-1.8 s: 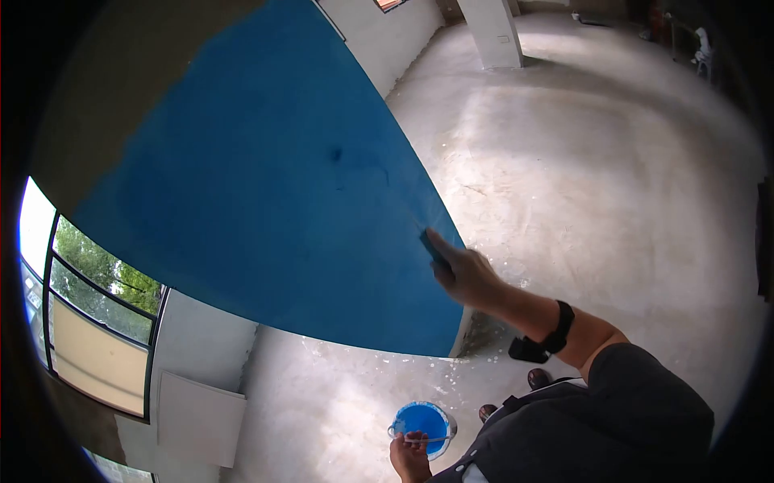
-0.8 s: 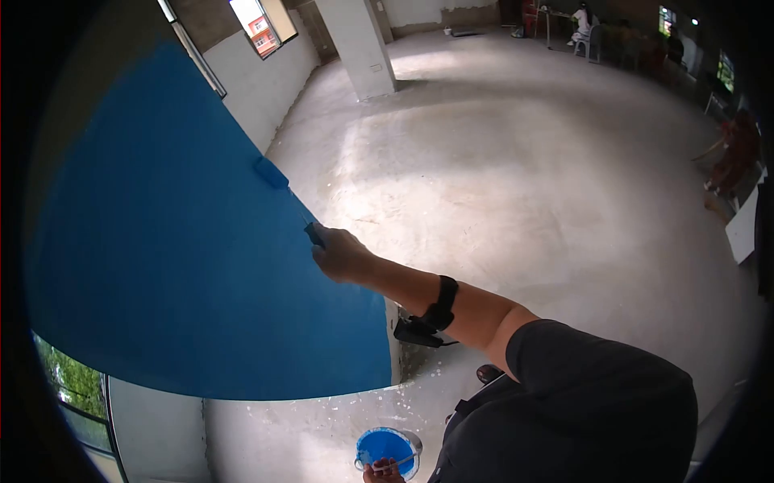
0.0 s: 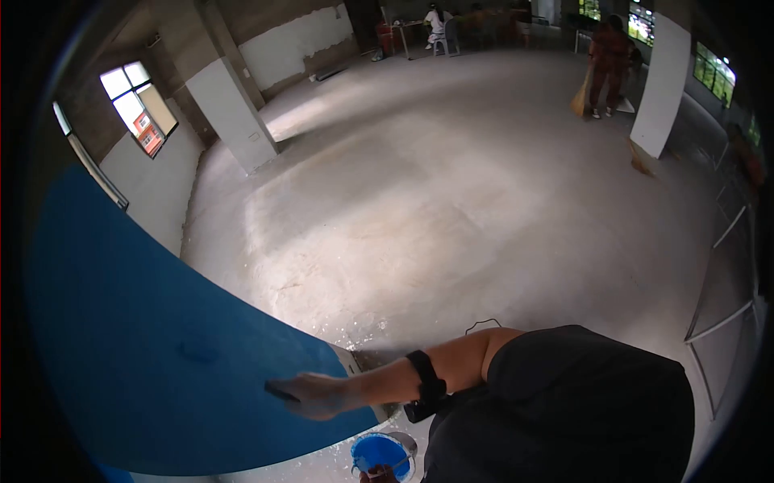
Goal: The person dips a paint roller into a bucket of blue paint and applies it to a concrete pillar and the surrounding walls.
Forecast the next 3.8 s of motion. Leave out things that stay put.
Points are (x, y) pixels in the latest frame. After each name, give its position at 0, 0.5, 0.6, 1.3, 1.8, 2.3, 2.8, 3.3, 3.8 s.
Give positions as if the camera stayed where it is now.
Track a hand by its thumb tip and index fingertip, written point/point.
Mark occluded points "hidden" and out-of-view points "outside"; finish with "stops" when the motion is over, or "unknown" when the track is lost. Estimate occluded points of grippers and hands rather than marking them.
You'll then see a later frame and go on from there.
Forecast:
small blue paint roller: (232, 368) (229, 335) (234, 374) (241, 362) (202, 290) (138, 227) (145, 264) (186, 301) (103, 278)
white bucket of blue paint: (382, 458) (383, 453) (386, 458) (374, 459) (373, 457) (373, 457) (370, 454) (372, 455) (365, 456)
left hand: (361, 472)/(370, 468) (370, 466)/(366, 460) (378, 471)/(371, 467) (365, 475)/(367, 471) (365, 481)/(368, 477) (365, 476)/(367, 473) stops
right hand: (290, 401)/(273, 395) (260, 365)/(254, 368) (284, 399)/(274, 397) (311, 390)/(288, 368) (261, 320)/(242, 299) (194, 249)/(174, 232) (217, 272)/(187, 260) (259, 310)/(229, 299) (179, 312)/(149, 288)

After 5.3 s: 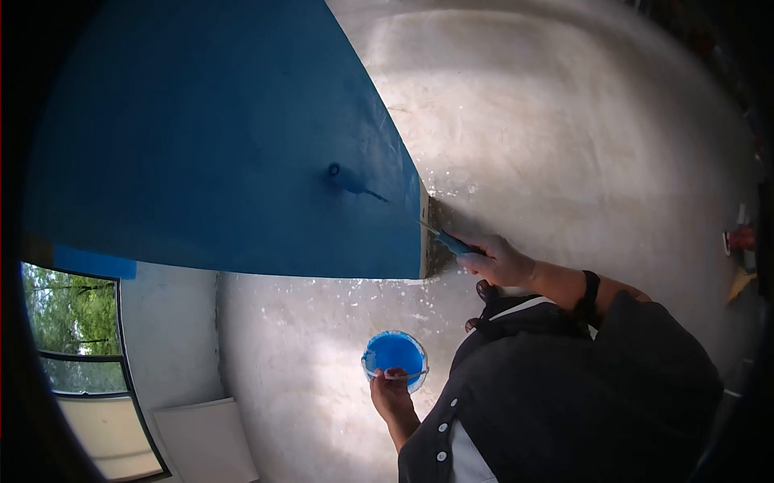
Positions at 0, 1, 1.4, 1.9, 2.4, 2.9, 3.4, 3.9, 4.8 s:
small blue paint roller: (395, 206) (402, 146) (380, 210) (391, 185) (397, 235) (399, 253) (383, 259) (367, 274) (424, 325)
white bucket of blue paint: (395, 361) (398, 355) (398, 354) (396, 355) (393, 366) (385, 367) (385, 369) (389, 369) (382, 385)
left hand: (377, 373)/(382, 371) (375, 384)/(381, 380) (366, 378)/(374, 374) (370, 384)/(375, 379) (368, 389)/(374, 384) (374, 370)/(374, 365) (377, 378)/(375, 372) (373, 379)/(373, 373) (359, 391)/(363, 386)
right hand: (461, 259)/(445, 229) (427, 178)/(420, 167) (437, 254)/(424, 234) (416, 223)/(409, 222) (425, 274)/(420, 255) (465, 323)/(453, 289) (466, 335)/(453, 304) (453, 310)/(429, 290) (485, 362)/(480, 345)

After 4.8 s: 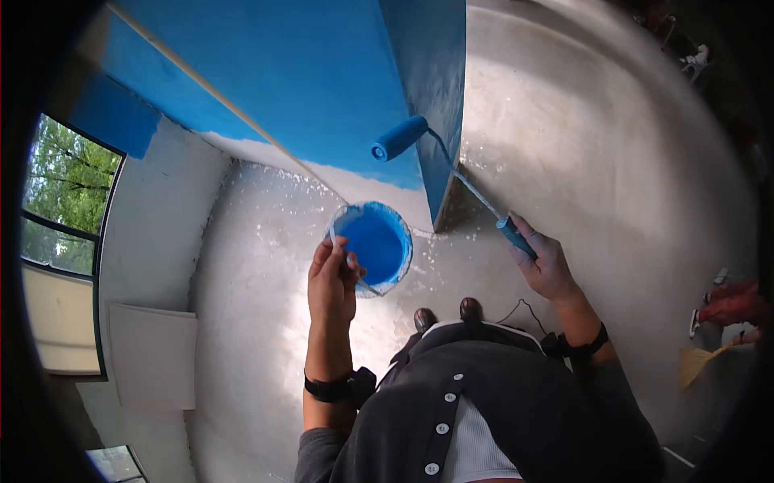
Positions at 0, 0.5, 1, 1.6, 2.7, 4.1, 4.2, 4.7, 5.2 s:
small blue paint roller: (452, 169) (403, 255) (393, 262) (462, 216) outside hidden outside (433, 28) (441, 93)
white bucket of blue paint: (370, 246) (370, 247) (360, 259) (409, 220) (446, 187) (418, 213) (415, 215) (391, 227) (388, 232)
left hand: (337, 244)/(344, 240) (357, 243)/(365, 242) (363, 257)/(370, 257) (377, 205)/(389, 188) (401, 187)/(402, 164) (377, 219)/(376, 197) (375, 220)/(374, 199) (357, 232)/(360, 213) (354, 239)/(356, 222)
right hand: (516, 248)/(515, 215) (470, 280)/(449, 259) (441, 280)/(439, 267) (539, 277)/(533, 244) (497, 40)/(491, 11) outside outside (492, 101)/(492, 68) (494, 149)/(491, 122)

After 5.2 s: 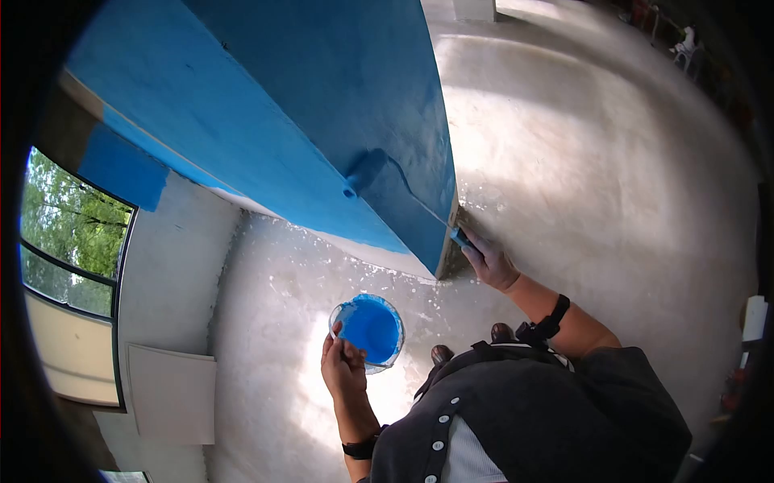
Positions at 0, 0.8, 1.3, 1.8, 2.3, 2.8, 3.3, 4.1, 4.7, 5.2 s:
small blue paint roller: (410, 193) (409, 144) (415, 181) (368, 267) (368, 279) (395, 244) (290, 178) (367, 219) (262, 258) (239, 262)
white bucket of blue paint: (368, 332) (368, 335) (359, 321) (340, 339) (302, 379) (281, 389) (258, 373) (221, 296) (221, 247) (221, 255)
left hand: (337, 340)/(340, 324) (335, 333)/(342, 326) (344, 333)/(341, 325) (320, 344)/(322, 339) (277, 380)/(278, 374) (261, 393)/(260, 388) (246, 375)/(247, 371) (208, 297)/(211, 295) (214, 249)/(218, 246) (222, 270)/(226, 268)
right hand: (466, 248)/(462, 221) (445, 221)/(443, 198) (437, 246)/(435, 231) (416, 323)/(412, 298) (420, 355)/(419, 322) (417, 316)/(425, 313) (325, 244)/(337, 241) (353, 274)/(361, 277) (259, 303)/(265, 304) (240, 280)/(247, 279)

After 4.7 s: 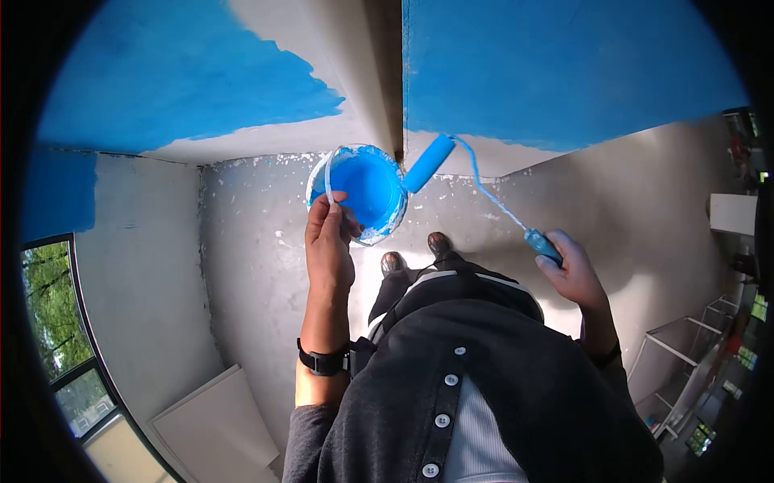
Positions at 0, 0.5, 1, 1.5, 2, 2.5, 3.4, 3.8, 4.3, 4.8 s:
small blue paint roller: (478, 185) (388, 210) (387, 205) (466, 234) (709, 69) (599, 132) (648, 142) (592, 141) (564, 164) hidden
white bucket of blue paint: (357, 193) (352, 209) (336, 192) (425, 199) (537, 152) (417, 198) (284, 261) stops
left hand: (332, 204)/(343, 193) (384, 238)/(391, 230) (368, 228)/(377, 219) (415, 188)/(429, 183) (501, 135)/(521, 122) (385, 188)/(399, 178) (248, 276)/(248, 266) (246, 281)/(246, 269) (250, 276)/(247, 262) (260, 273)/(261, 269)
right hand: (541, 253)/(547, 251) (427, 239)/(434, 232) (421, 246)/(429, 230) (498, 302)/(503, 282) (675, 206)/(696, 178) (573, 225)/(597, 205) (636, 150)/(637, 142) (560, 218)/(578, 201) (530, 241)/(549, 226) (660, 221)/(687, 198)

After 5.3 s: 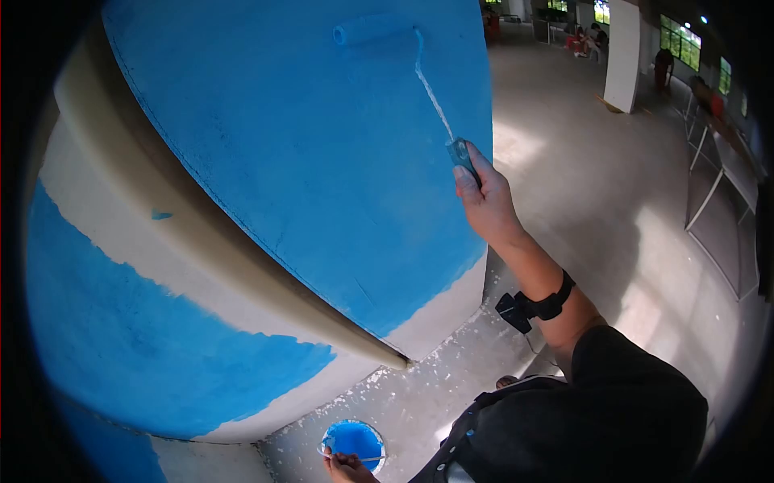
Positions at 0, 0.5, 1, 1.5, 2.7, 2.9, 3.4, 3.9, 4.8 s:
small blue paint roller: (420, 75) (456, 189) (467, 251) (459, 189) (481, 259) (438, 287) (484, 205) (475, 170) (416, 159)
white bucket of blue paint: (353, 448) (354, 442) (366, 441) (367, 438) (356, 449) (353, 453) (353, 442) (352, 449) (348, 455)
left hand: (335, 454)/(331, 450) (341, 450)/(337, 447) (354, 451)/(350, 448) (345, 456)/(340, 447) (337, 463)/(332, 454) (334, 461)/(329, 453) (334, 459)/(332, 450) (332, 457)/(330, 449) (342, 463)/(338, 462)
right hand: (458, 178)/(462, 154) (485, 261)/(488, 240) (498, 296)/(501, 278) (478, 255)/(481, 236) (488, 288)/(481, 290) (446, 325)/(438, 328) (482, 266)/(478, 268) (494, 255)/(485, 248) (436, 259)/(443, 239)

